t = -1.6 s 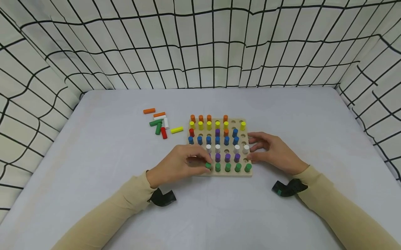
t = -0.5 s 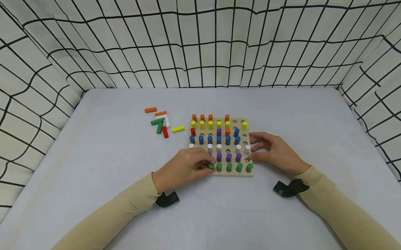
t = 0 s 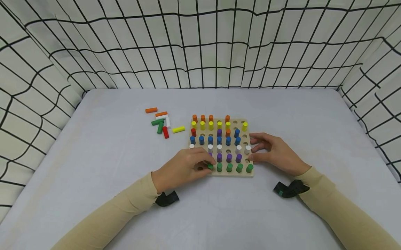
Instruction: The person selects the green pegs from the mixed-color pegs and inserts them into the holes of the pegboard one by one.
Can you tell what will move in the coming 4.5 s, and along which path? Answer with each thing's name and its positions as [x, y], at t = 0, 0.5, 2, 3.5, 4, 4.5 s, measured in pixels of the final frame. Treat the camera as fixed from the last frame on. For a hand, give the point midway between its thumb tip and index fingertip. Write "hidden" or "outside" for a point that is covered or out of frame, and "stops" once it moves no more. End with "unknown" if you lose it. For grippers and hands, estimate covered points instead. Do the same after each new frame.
green cylindrical peg: [160, 128] [160, 128] [160, 128] [160, 128] [162, 124] [172, 125]
left hand: [205, 169] [194, 156] [152, 112] [155, 130] [155, 127] [165, 127]

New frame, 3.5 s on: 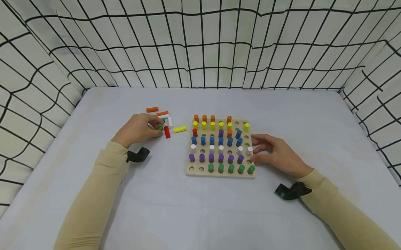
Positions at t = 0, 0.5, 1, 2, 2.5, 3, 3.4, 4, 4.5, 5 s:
green cylindrical peg: [161, 128] [164, 124] [174, 125] [192, 148] [200, 159] [203, 163] [202, 165] stops
left hand: [156, 129] [156, 126] [167, 127] [185, 150] [193, 161] [195, 165] [195, 166] [194, 168] [194, 167] [190, 163]

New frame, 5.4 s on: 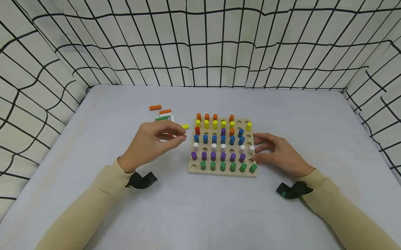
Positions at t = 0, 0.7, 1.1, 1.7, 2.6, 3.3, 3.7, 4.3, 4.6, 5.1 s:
green cylindrical peg: [162, 119] [162, 119] [162, 119] [162, 119] [164, 122] [161, 125] [160, 122] [174, 124] [178, 131] [183, 144]
left hand: [177, 138] [155, 109] [152, 112] [152, 119] [157, 124] [156, 126] [155, 124] [167, 126] [171, 134] [176, 146]

